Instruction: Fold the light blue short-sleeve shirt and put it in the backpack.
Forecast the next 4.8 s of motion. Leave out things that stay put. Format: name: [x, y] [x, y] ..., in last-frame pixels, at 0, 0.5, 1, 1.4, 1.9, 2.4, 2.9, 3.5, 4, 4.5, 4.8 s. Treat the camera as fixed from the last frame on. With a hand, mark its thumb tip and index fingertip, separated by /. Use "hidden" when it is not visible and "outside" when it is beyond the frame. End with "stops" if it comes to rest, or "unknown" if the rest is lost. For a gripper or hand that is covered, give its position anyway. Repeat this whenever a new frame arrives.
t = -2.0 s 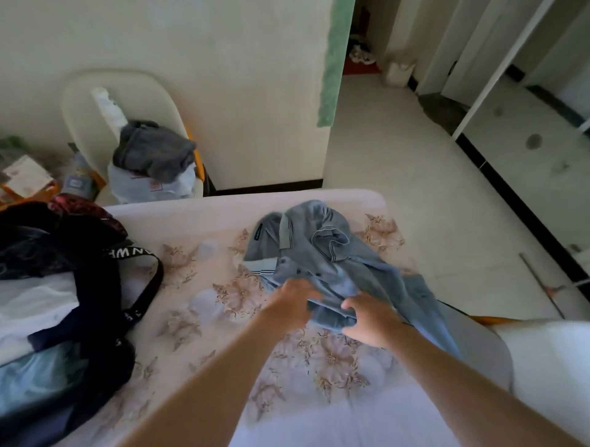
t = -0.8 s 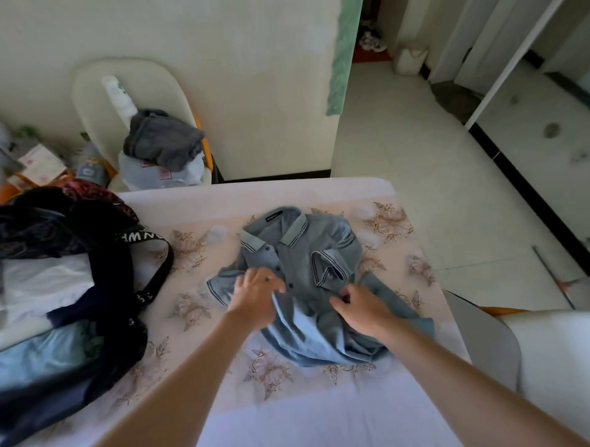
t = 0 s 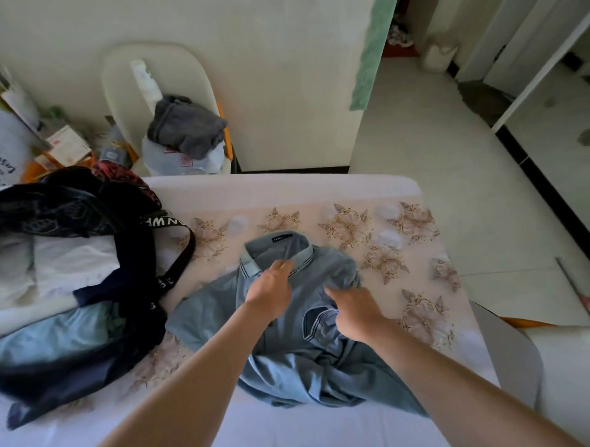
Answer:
light blue polo shirt: [295, 327] [324, 307] [311, 300] [301, 304] [299, 336] [305, 325] [311, 318] [314, 340] [311, 368] [317, 393] [321, 377]
left hand: [284, 279]/[292, 259] [305, 211]/[304, 207] [314, 321]/[299, 320] [283, 367]/[298, 365] [262, 388]/[281, 387] [299, 386]/[313, 379] [329, 407]/[333, 364] [305, 379]/[332, 366] [201, 432]/[222, 441] [305, 438]/[319, 402] [311, 421]/[306, 367]
right hand: [347, 309]/[326, 288] [412, 266]/[403, 251] [356, 328]/[353, 324] [355, 359]/[362, 370] [357, 402]/[351, 383] [361, 402]/[360, 403] [382, 373]/[359, 337] [335, 388]/[343, 368] [382, 395]/[367, 379] [361, 400]/[344, 372] [376, 395]/[364, 358]

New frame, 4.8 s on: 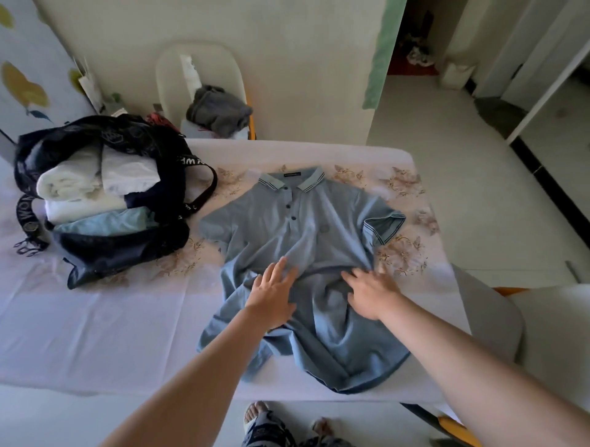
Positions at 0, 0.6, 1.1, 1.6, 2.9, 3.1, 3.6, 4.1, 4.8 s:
light blue polo shirt: [306, 275] [306, 272] [301, 253] [291, 240] [302, 245] [310, 251] [307, 255] [303, 272] [305, 226]
left hand: [294, 303]/[295, 263] [255, 237]/[263, 234] [216, 220]/[225, 204] [222, 195]/[218, 201] [323, 197]/[329, 184] [337, 222]/[338, 199] [322, 248]/[330, 236] [291, 339]/[291, 326] [272, 216]/[273, 202]
right hand: [350, 291]/[344, 268] [308, 241]/[304, 240] [256, 212]/[226, 200] [270, 191]/[265, 183] [375, 217]/[372, 207] [405, 228]/[404, 220] [377, 258]/[383, 247] [369, 293]/[377, 297] [378, 205]/[385, 190]

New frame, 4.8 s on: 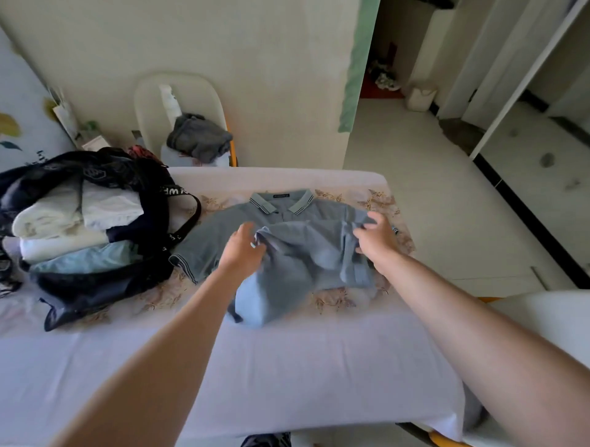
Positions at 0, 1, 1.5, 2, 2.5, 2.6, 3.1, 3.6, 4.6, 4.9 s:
light blue polo shirt: [290, 253] [281, 237] [278, 242] [278, 244] [279, 242] [279, 240] [279, 237] [277, 238] [277, 272] [280, 278]
left hand: [258, 245]/[258, 232] [292, 257]/[274, 231] [209, 216]/[207, 197] [207, 215]/[214, 204] [210, 220]/[212, 203] [207, 230]/[211, 220] [205, 281]/[208, 287] [187, 264]/[190, 275] [238, 295]/[237, 300] [287, 265]/[301, 253]
right hand: [357, 231]/[363, 216] [278, 230]/[279, 235] [278, 238]/[282, 225] [281, 227]/[282, 228] [280, 219]/[264, 207] [281, 227]/[269, 210] [266, 287]/[267, 276] [296, 292]/[283, 286] [319, 285]/[313, 284] [333, 286]/[326, 276]

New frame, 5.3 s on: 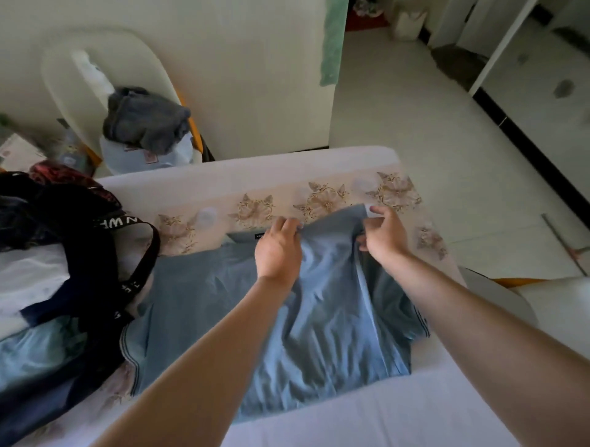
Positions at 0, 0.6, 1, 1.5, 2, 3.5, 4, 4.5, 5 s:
light blue polo shirt: [281, 313] [278, 324] [279, 328] [278, 331] [287, 345] [306, 309] [293, 327] [287, 316] [292, 337]
left hand: [293, 237]/[297, 227] [346, 299]/[351, 288] [361, 361]/[354, 327] [357, 400]/[343, 357] [371, 423]/[368, 381] [418, 267]/[437, 269] [341, 283]/[364, 285] [376, 274]/[411, 266] [329, 270]/[346, 269]
right hand: [366, 218]/[369, 212] [382, 316]/[383, 320] [397, 340]/[410, 344] [411, 362]/[412, 365] [435, 369]/[431, 359] [432, 308]/[440, 301] [401, 300]/[406, 309] [393, 332]/[404, 295] [380, 335]/[384, 329]

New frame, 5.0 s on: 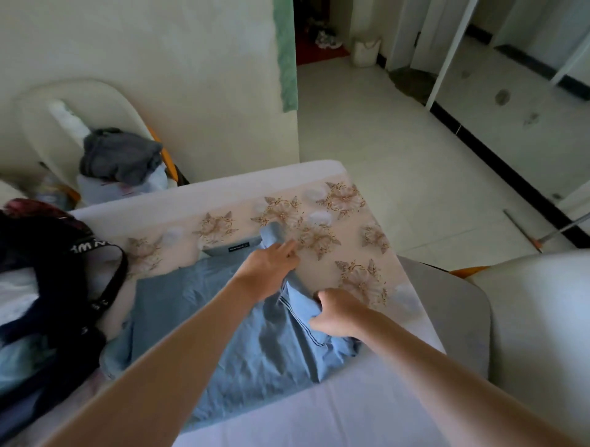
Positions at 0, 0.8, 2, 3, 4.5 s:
light blue polo shirt: [240, 332] [209, 339] [221, 325] [217, 335] [198, 350]
left hand: [274, 269]/[288, 267] [224, 308]/[226, 309] [253, 303]/[247, 281] [284, 382]/[268, 331] [123, 381]/[112, 388]
right hand: [319, 321]/[323, 316] [268, 300]/[270, 290] [276, 323]/[276, 295] [291, 363]/[279, 325] [169, 314]/[147, 332]

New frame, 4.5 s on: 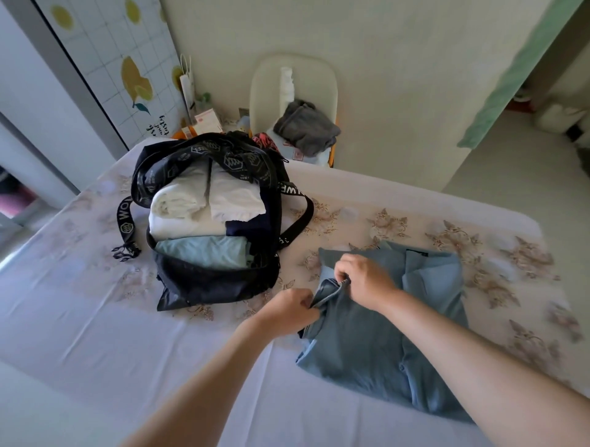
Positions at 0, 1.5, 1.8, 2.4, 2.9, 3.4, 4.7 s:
light blue polo shirt: [387, 327] [388, 329] [426, 331] [432, 328] [436, 334] [428, 332] [428, 331]
left hand: [316, 313]/[306, 313] [315, 341]/[310, 339] [394, 341]/[387, 341] [424, 407]/[424, 356] [432, 416]/[430, 379] [399, 284]/[410, 275] [403, 425]/[412, 380]
right hand: [361, 281]/[344, 286] [348, 278]/[337, 279] [425, 275]/[407, 274] [446, 367]/[457, 369] [453, 383]/[439, 356] [452, 297]/[461, 288] [479, 409]/[453, 387]

